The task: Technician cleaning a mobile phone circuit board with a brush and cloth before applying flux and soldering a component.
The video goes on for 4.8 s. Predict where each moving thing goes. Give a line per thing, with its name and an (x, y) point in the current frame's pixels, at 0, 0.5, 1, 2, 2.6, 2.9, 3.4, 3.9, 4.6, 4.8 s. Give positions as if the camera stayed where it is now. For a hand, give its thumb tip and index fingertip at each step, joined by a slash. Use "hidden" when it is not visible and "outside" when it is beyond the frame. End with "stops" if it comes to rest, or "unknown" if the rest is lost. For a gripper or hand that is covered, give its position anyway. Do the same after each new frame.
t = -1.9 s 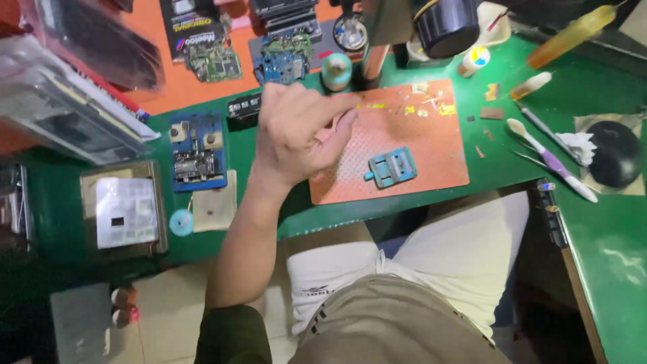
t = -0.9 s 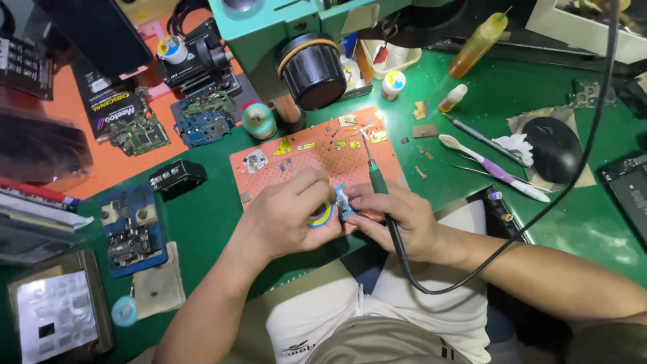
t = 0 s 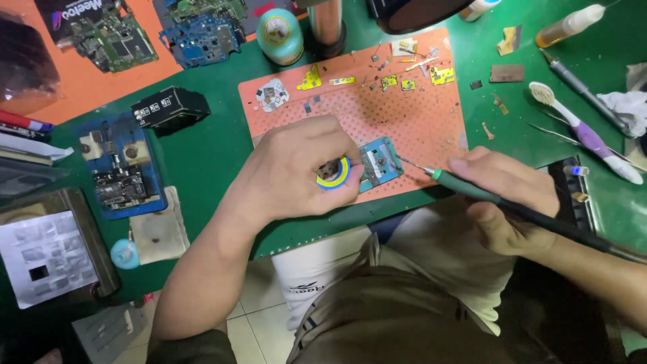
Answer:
green and black soldering iron: (487, 197) (462, 196) (457, 191) stops
left hand: (358, 165)/(353, 168) (350, 157)/(345, 157) stops
right hand: (480, 215)/(457, 163) (436, 200)/(429, 179) (433, 197)/(425, 174) (434, 199)/(427, 172) (429, 199)/(423, 175) stops

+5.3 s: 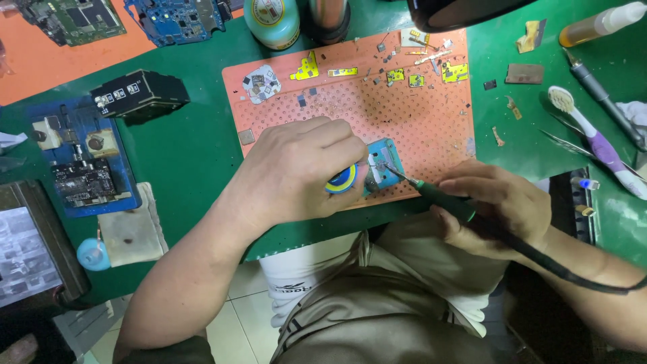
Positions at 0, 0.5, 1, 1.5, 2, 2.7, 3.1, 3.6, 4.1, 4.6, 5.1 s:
right hand: (437, 216)/(448, 188) (434, 223)/(428, 208) (432, 222)/(430, 206) (436, 217)/(432, 203) (432, 218)/(430, 202) (431, 217)/(426, 203) (434, 221)/(431, 199) (434, 219)/(441, 194) (433, 217)/(441, 192) stops

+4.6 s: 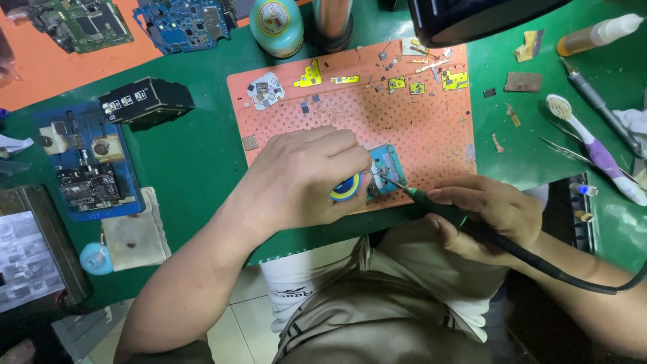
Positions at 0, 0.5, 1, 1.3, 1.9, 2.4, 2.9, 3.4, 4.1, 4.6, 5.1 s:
blue and yellow solder wire spool: (345, 186) (341, 182) (336, 178) (338, 177) (335, 167) (335, 163) (336, 168) stops
left hand: (364, 171)/(345, 175) (362, 166)/(347, 171) (357, 164)/(349, 164) (356, 162)/(343, 164) (358, 154)/(342, 156) (358, 149)/(348, 152) (360, 153)/(348, 152) (358, 153)/(342, 157) (358, 154)/(348, 156) stops
right hand: (432, 222)/(438, 199) (430, 221)/(437, 196) (429, 221)/(437, 197) (431, 222)/(439, 197) (430, 229)/(423, 213) (427, 231)/(427, 210) stops

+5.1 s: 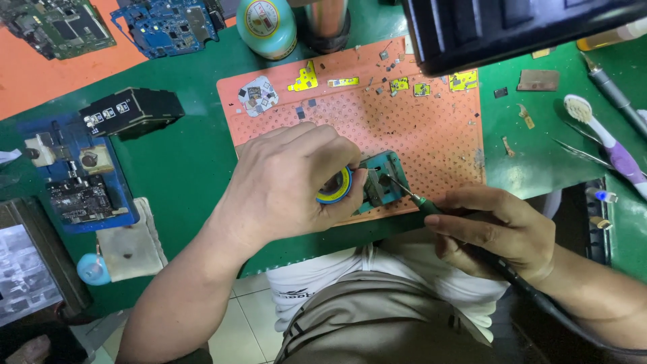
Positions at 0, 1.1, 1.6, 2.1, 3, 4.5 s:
green and black soldering iron: (469, 244) (473, 242) (475, 244) (480, 236) (470, 235) (466, 243)
right hand: (437, 237)/(434, 220) (439, 235)/(439, 218) (441, 235)/(437, 220) (446, 239)/(449, 207) (438, 236)/(440, 206) (435, 233)/(428, 219)

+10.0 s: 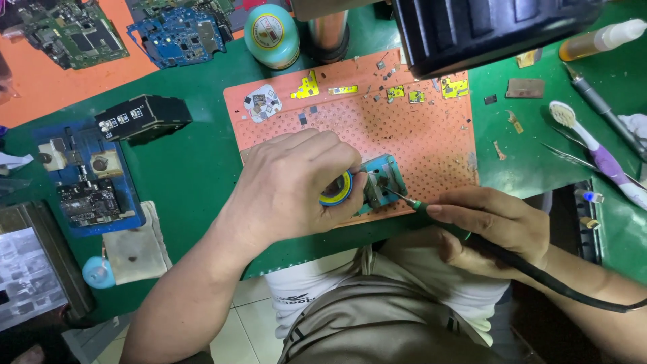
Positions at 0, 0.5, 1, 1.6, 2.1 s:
right hand: (439, 239)/(435, 211) (434, 241)/(429, 220) (429, 242)/(422, 224) (432, 238)/(425, 220) (434, 235)/(427, 219)

